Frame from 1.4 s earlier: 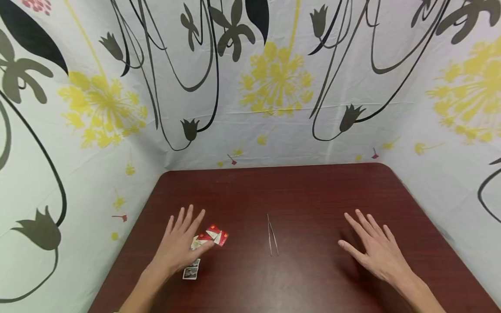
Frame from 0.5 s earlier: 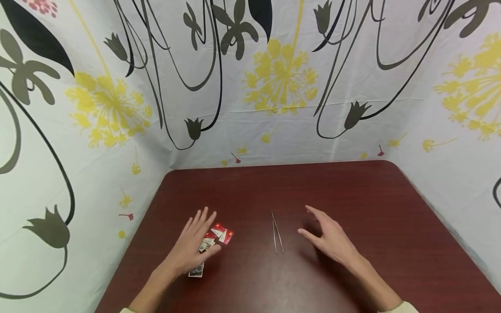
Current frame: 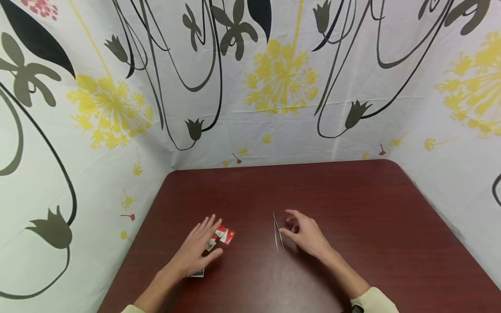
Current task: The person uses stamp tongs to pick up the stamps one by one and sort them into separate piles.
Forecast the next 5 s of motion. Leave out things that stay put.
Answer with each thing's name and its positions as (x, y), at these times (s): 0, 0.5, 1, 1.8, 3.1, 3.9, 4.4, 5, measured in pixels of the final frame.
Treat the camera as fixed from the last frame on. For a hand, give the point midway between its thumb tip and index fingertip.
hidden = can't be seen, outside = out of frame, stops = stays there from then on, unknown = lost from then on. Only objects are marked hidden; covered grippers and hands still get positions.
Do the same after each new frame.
metal stamp tongs: (277, 232) (277, 232) (276, 231) (277, 229) (254, 214) (247, 216) stops
left hand: (226, 235) (227, 241) (228, 246) (230, 251) stops
right hand: (287, 220) (279, 222) (277, 226) (281, 225) (259, 212) (252, 214) stops

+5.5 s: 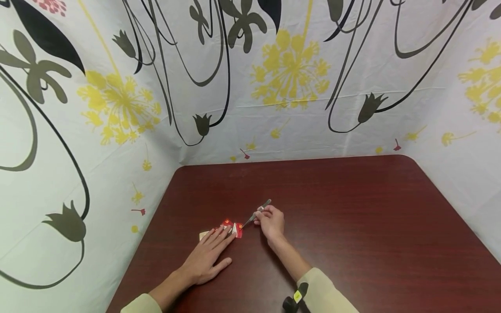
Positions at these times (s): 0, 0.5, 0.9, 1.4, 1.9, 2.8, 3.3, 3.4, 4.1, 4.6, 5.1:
metal stamp tongs: (257, 213) (251, 213) (251, 214) (254, 213) (257, 212) (261, 209) (283, 195) (290, 190) (331, 173) (337, 172) (340, 171)
red and white stamp: (237, 230) (238, 236) (237, 236) (238, 233) (238, 231) (240, 227) (261, 209) (268, 206) (308, 188) (316, 186) (318, 184)
right hand: (261, 213) (254, 212) (254, 214) (258, 211) (261, 210) (265, 207) (288, 192) (295, 189) (336, 172) (344, 171) (348, 170)

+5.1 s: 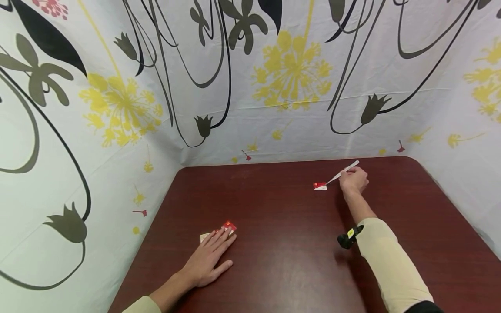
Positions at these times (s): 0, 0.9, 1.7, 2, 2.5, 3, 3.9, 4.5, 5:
metal stamp tongs: (342, 173) (265, 196) (246, 208) (248, 211) stops
right hand: (350, 172) (270, 193) (251, 205) (253, 209) stops

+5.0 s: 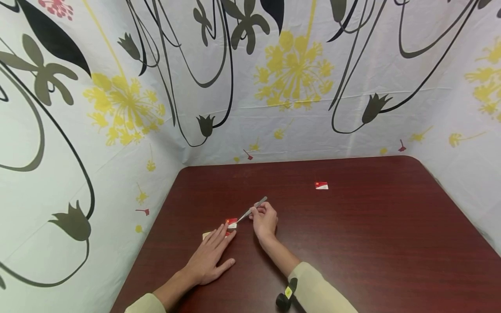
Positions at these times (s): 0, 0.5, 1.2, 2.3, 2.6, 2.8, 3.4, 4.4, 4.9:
metal stamp tongs: (251, 210) (255, 207) (294, 182) (350, 172) (353, 173) (353, 170) (315, 178) (267, 202) (251, 212)
red and white stamp: (232, 223) (234, 221) (271, 194) (326, 183) stops
right hand: (257, 207) (261, 205) (300, 179) (357, 170) (361, 171) (360, 169) (322, 176) (273, 199) (256, 209)

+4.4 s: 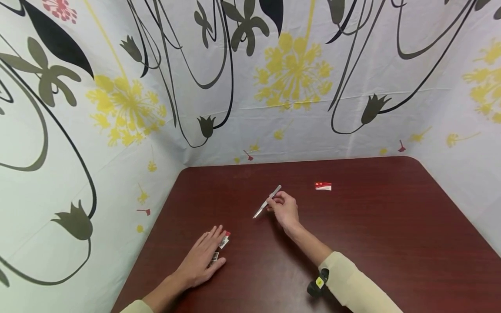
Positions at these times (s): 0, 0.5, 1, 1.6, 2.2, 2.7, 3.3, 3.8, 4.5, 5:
metal stamp tongs: (267, 202) (251, 212) (243, 216) (241, 217) (243, 214) (245, 213) (267, 197) (297, 183) (348, 175) (358, 178)
red and white stamp: (227, 235) (227, 235) (227, 235) (223, 233) (223, 231) (224, 229) (244, 210) (272, 194) (320, 182) (330, 185)
right hand: (273, 199) (256, 209) (248, 215) (245, 216) (249, 213) (250, 211) (272, 195) (302, 181) (354, 173) (364, 176)

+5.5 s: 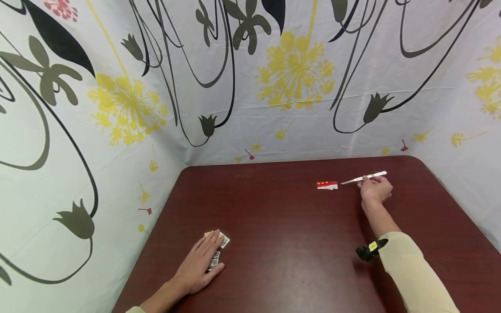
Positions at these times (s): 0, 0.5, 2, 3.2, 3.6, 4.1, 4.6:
metal stamp tongs: (365, 178) (353, 178) (259, 215) (239, 218) (238, 219) (243, 217) (244, 218)
right hand: (372, 176) (359, 176) (264, 213) (244, 215) (243, 217) (248, 215) (249, 216)

